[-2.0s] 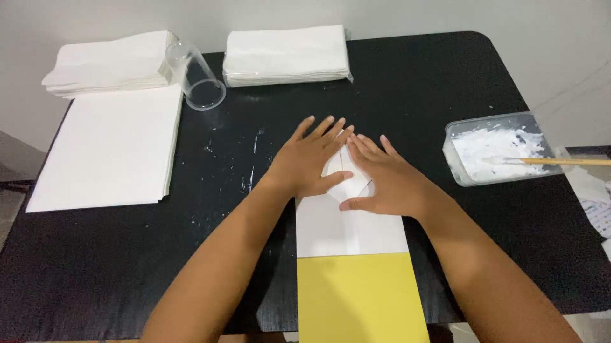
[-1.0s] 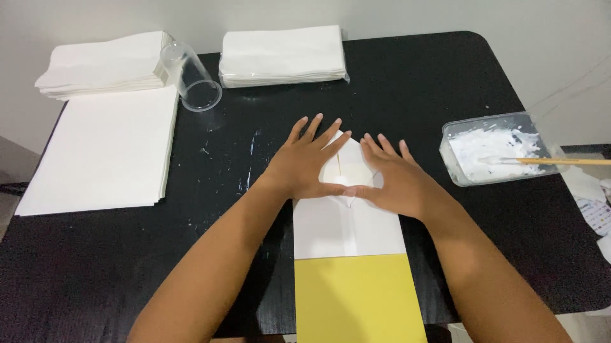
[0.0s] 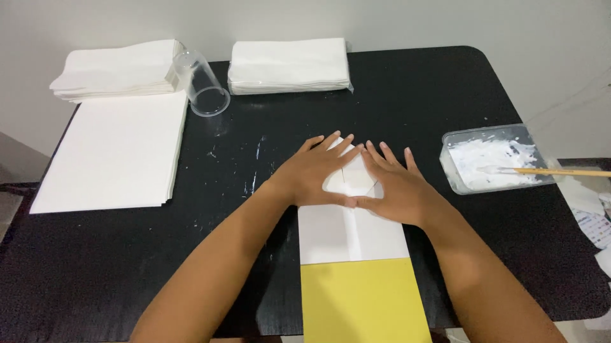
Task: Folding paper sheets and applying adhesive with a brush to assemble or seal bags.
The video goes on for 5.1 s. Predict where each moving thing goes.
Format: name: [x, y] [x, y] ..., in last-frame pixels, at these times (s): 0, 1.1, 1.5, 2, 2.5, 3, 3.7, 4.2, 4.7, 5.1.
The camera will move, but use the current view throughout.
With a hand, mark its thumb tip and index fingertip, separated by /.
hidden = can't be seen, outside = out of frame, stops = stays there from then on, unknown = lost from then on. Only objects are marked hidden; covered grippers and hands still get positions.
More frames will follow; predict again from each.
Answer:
white paper bag with yellow card insert: [353, 246] [353, 246] [353, 247] [349, 250] [353, 252] [355, 258] [355, 258] [347, 259] [343, 266] [348, 274]
left hand: [363, 210]/[360, 150] [324, 211]/[333, 186] [332, 202]/[339, 192] [328, 202]/[333, 195] [327, 202]/[332, 197] [324, 198]/[331, 186] [328, 194]/[333, 191] [333, 185]/[328, 180] [331, 184]/[312, 162] [329, 194]/[324, 178]
right hand: [347, 200]/[362, 153] [352, 192]/[365, 152] [351, 214]/[342, 176] [348, 202]/[338, 188] [347, 199]/[340, 198] [349, 186]/[343, 182] [345, 179]/[340, 175] [348, 184]/[367, 160] [342, 186]/[355, 168] [339, 194]/[344, 164]

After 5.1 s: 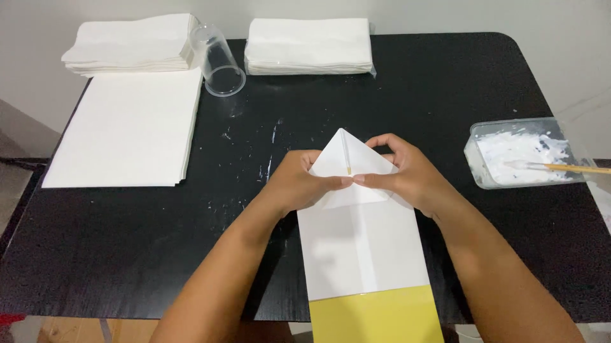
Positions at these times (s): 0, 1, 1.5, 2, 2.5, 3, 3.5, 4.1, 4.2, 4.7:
white paper bag with yellow card insert: [365, 264] [362, 283] [364, 280] [366, 280] [371, 276] stops
left hand: [350, 181]/[343, 165] [350, 179]/[347, 165] [350, 176]/[349, 172] [350, 171]/[352, 161] [342, 179]/[361, 160] [351, 174]/[361, 158] [349, 183]/[350, 172] [356, 193]/[353, 171] [354, 194]/[353, 171] [353, 194]/[352, 165]
right hand: [359, 182]/[364, 152] [342, 205]/[344, 158] [344, 203]/[344, 153] [349, 199]/[349, 150] [356, 190]/[360, 142] [360, 187]/[362, 138] [363, 183]/[367, 140] [367, 167]/[368, 143] [368, 166]/[367, 144] [359, 183]/[363, 144]

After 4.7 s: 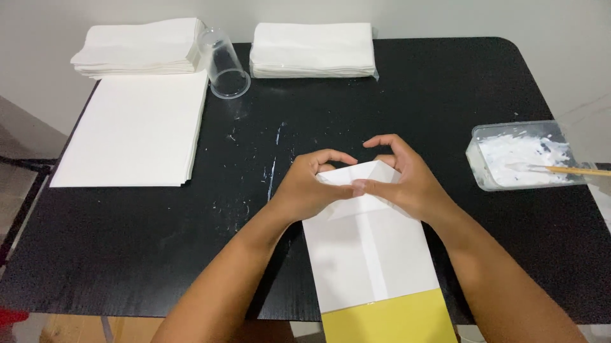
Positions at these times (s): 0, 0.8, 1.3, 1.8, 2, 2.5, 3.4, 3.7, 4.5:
white paper bag with yellow card insert: [373, 274] [374, 268] [369, 270] [370, 268] [370, 267] [368, 269] [370, 267] [369, 255] [346, 253]
left hand: [357, 195]/[355, 167] [353, 182]/[351, 178] [355, 195]/[347, 181] [342, 171]/[346, 175] [348, 170]/[349, 175] [351, 190]/[351, 181] [336, 156]/[348, 167] [354, 212]/[342, 142] [339, 209]/[341, 161]
right hand: [363, 185]/[366, 147] [369, 177]/[377, 142] [365, 182]/[373, 144] [365, 173]/[369, 144] [367, 174]/[371, 143] [360, 185]/[368, 142] [363, 181]/[369, 144] [380, 153]/[391, 134] outside

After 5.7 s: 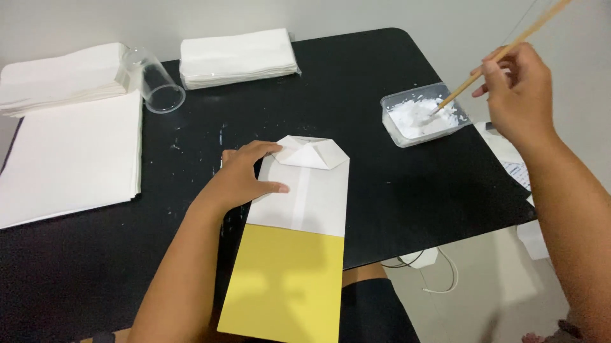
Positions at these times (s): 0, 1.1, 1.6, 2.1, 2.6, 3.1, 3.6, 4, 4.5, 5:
long wooden glue brush: [503, 52] [469, 27] [462, 33] [388, 57] [380, 78] [368, 86] [363, 95] [369, 89] stops
left hand: [285, 190]/[280, 149] [285, 186]/[281, 149] [295, 182]/[287, 151] [302, 169]/[303, 165] [296, 176]/[303, 168] [298, 185]/[302, 174] stops
right hand: [488, 62]/[484, 64] [447, 61]/[450, 55] [471, 23]/[476, 30] [384, 62]/[385, 65] [366, 94]/[372, 87] [348, 114]/[352, 104] [344, 124]/[343, 111] stops

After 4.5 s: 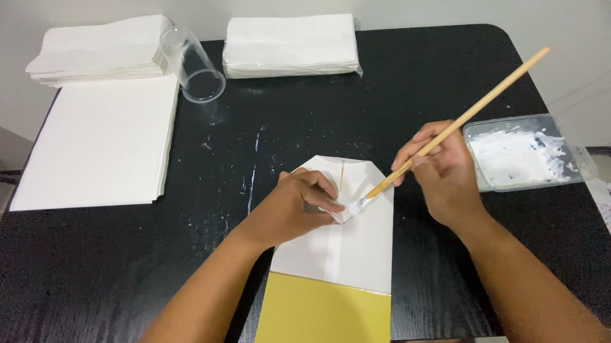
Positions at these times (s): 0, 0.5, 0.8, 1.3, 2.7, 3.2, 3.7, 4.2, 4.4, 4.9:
white paper bag with yellow card insert: [331, 269] [332, 269] [331, 269] [330, 269] [331, 269] [330, 267] [332, 267] [380, 246] stops
long wooden glue brush: [456, 125] [457, 123] [457, 122] [484, 112] [476, 114] [492, 113] [495, 112] [498, 115] [481, 123] [453, 137]
left hand: [334, 222]/[342, 211] [335, 222]/[341, 212] [336, 223]/[341, 212] [335, 225]/[342, 212] [334, 227]/[342, 211] [334, 224]/[337, 186] [328, 236]/[334, 186] [346, 221]/[334, 170] [343, 222]/[332, 174] [341, 223]/[331, 172]
right hand: [415, 157]/[416, 140] [416, 156]/[419, 141] [416, 155]/[419, 138] [433, 146]/[438, 130] [429, 141]/[437, 129] [446, 134]/[456, 122] [446, 134]/[456, 122] [442, 135]/[456, 122] [424, 147]/[435, 134] [397, 164]/[406, 149]

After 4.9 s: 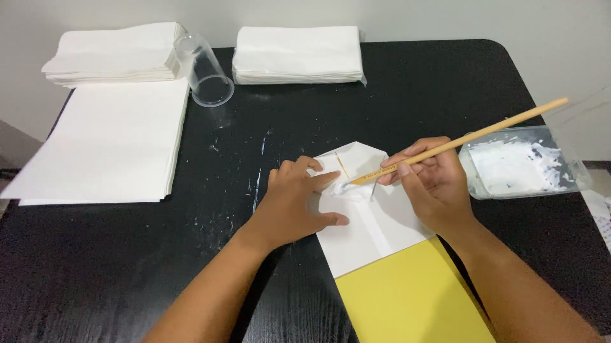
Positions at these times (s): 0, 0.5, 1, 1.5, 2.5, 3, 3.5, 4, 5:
long wooden glue brush: [453, 144] [470, 139] [455, 150] [462, 153] [459, 155] [474, 151] [488, 141] [454, 150] [450, 152]
right hand: [400, 169]/[408, 155] [415, 163]/[422, 150] [402, 173]/[409, 161] [405, 175]/[411, 164] [405, 176]/[410, 166] [419, 172]/[426, 164] [430, 165]/[441, 157] [406, 170]/[413, 155] [402, 174]/[407, 156]

